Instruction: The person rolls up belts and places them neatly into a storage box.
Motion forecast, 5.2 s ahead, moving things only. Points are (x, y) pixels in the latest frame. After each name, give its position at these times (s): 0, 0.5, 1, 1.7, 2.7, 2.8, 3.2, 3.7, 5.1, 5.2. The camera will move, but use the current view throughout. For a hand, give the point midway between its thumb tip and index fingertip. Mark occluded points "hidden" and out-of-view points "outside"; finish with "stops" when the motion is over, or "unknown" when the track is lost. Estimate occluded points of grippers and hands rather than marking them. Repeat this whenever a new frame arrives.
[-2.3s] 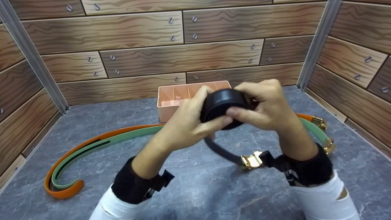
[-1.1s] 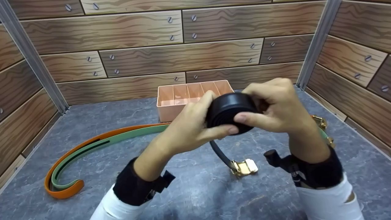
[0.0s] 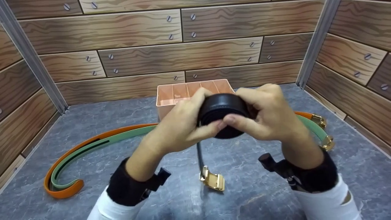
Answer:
black belt with gold buckle: (223, 113) (220, 102) (220, 120) (217, 105) (225, 124) (226, 122) (222, 101) (216, 112) (225, 93) (219, 91)
left hand: (225, 115) (220, 105) (221, 121) (218, 108) (227, 130) (228, 130) (229, 105) (225, 119) (228, 99) (223, 98)
right hand: (234, 116) (232, 109) (229, 128) (223, 111) (231, 125) (232, 125) (234, 103) (229, 118) (241, 93) (237, 94)

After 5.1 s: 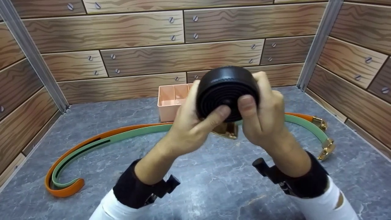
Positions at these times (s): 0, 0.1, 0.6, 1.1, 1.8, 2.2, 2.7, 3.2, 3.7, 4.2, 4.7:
black belt with gold buckle: (227, 94) (221, 92) (213, 98) (224, 97) (216, 95) (235, 122) (235, 119) (220, 100) (210, 108) (209, 122) (211, 137)
left hand: (230, 100) (225, 99) (217, 103) (227, 107) (219, 99) (232, 112) (230, 108) (224, 91) (216, 92) (222, 109) (225, 123)
right hand: (244, 95) (239, 95) (230, 104) (240, 99) (240, 96) (225, 98) (229, 96) (235, 84) (230, 87) (234, 105) (231, 119)

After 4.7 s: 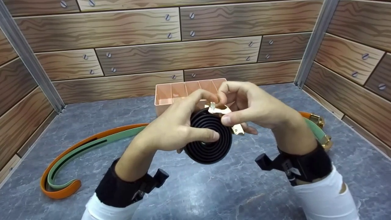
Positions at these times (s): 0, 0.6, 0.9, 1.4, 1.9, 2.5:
black belt with gold buckle: (208, 136) (211, 142) (207, 138) (207, 102) (215, 83) (221, 82)
left hand: (222, 121) (223, 127) (220, 124) (200, 92) (189, 84) (178, 89)
right hand: (228, 118) (223, 122) (220, 120) (219, 91) (223, 77) (227, 79)

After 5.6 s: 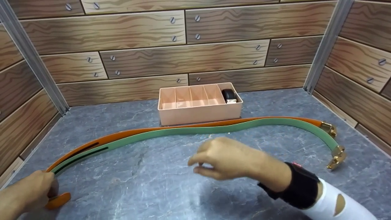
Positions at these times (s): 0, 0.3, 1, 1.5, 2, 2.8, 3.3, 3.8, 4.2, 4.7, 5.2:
green belt with gold buckle: (186, 131) (185, 131) (173, 157) (206, 109) (206, 121) (176, 163) (201, 116) (206, 118) (204, 125) (210, 126) (212, 121)
left hand: (61, 200) (81, 190) (174, 148) (207, 108) (217, 122) (217, 128) (219, 127) (218, 120) (209, 122) (217, 129) (219, 117)
right hand: (197, 171) (188, 195) (179, 159) (210, 118) (212, 130) (216, 130) (211, 131) (216, 121) (210, 124) (219, 136) (216, 128)

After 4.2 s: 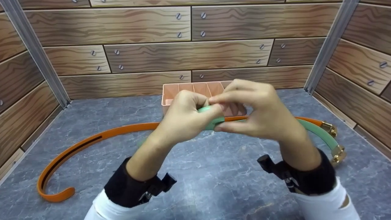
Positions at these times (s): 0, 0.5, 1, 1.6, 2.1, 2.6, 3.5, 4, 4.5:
green belt with gold buckle: (213, 120) (218, 121) (221, 117) (225, 110) (228, 108) (211, 113) (208, 111) (216, 116) (216, 117)
left hand: (218, 117) (226, 124) (228, 112) (228, 116) (232, 115) (224, 119) (226, 117) (227, 117) (224, 121)
right hand: (219, 119) (228, 131) (225, 122) (230, 117) (228, 117) (217, 120) (225, 114) (220, 121) (221, 120)

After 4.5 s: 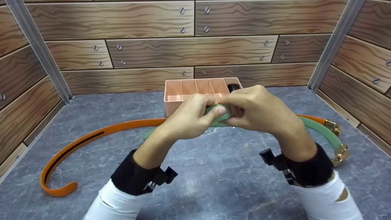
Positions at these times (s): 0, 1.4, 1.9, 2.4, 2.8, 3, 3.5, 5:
green belt with gold buckle: (220, 114) (228, 123) (224, 126) (218, 120) (218, 122) (219, 122) (216, 121) (216, 120)
left hand: (228, 119) (237, 120) (221, 126) (235, 127) (230, 127) (232, 127) (223, 125) (228, 124)
right hand: (224, 117) (228, 126) (218, 137) (221, 130) (220, 130) (222, 128) (224, 126) (223, 124)

